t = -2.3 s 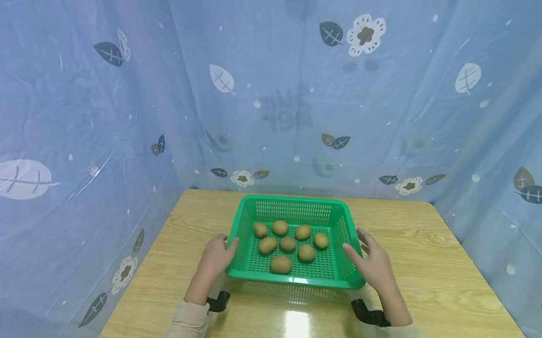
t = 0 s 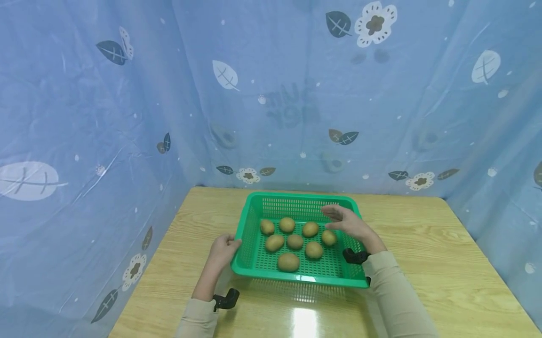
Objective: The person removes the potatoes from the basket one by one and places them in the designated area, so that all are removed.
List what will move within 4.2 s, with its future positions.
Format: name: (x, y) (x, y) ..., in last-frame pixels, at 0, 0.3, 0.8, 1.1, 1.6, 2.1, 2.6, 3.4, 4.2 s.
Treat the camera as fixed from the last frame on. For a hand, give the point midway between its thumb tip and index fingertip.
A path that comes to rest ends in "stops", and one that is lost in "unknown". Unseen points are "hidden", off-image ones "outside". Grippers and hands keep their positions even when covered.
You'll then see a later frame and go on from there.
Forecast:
small yellowish potato: (329, 238) (329, 238) (329, 238) (329, 238) (328, 237) (328, 238) (328, 239) (326, 226) (342, 212)
right hand: (325, 218) (324, 223) (325, 229) (327, 232) (331, 233) (329, 237) (327, 240) (323, 226) (341, 210)

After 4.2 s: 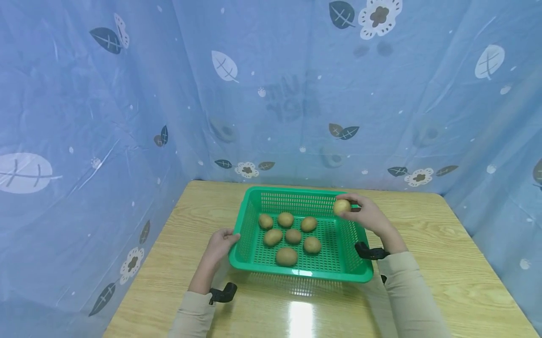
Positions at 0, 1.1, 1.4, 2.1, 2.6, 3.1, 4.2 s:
small yellowish potato: (342, 207) (384, 215) (382, 222) (375, 230) stops
right hand: (340, 206) (385, 211) (384, 218) (377, 224) (378, 224) (378, 224) (390, 216)

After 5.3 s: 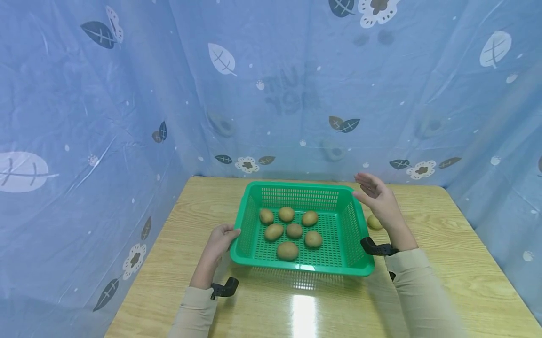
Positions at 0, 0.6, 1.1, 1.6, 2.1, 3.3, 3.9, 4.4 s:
right hand: (359, 181) (317, 189) (307, 197) (306, 205) (309, 211) (309, 217) (309, 216) (307, 208)

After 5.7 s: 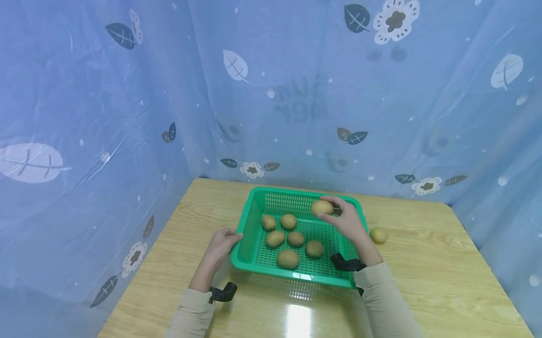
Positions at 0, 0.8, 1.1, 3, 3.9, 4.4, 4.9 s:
oblong tan potato: (322, 208) (383, 211) (399, 216) (399, 238) stops
right hand: (322, 206) (386, 208) (403, 212) (406, 236) (414, 232) (413, 217) (388, 197)

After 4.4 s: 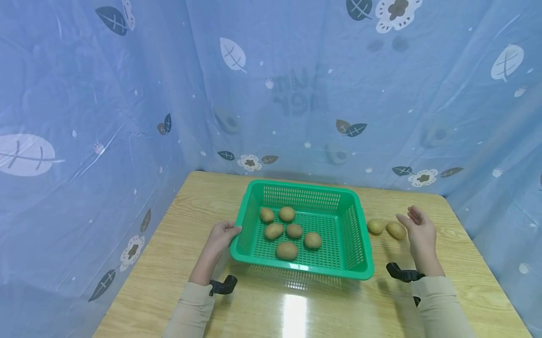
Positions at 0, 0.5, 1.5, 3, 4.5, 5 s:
right hand: (410, 209) (387, 189) (326, 191) (313, 235) stops

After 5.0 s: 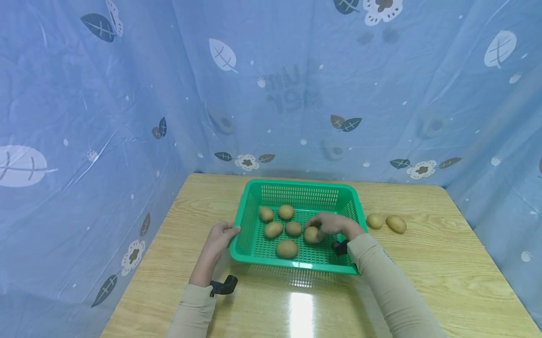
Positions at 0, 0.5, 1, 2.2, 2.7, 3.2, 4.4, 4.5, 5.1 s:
round tan potato: (313, 235) (313, 228) (313, 213) (355, 191) (392, 193) (413, 210) (418, 227) stops
right hand: (311, 236) (311, 227) (313, 213) (356, 188) (395, 190) (418, 207) (426, 223) stops

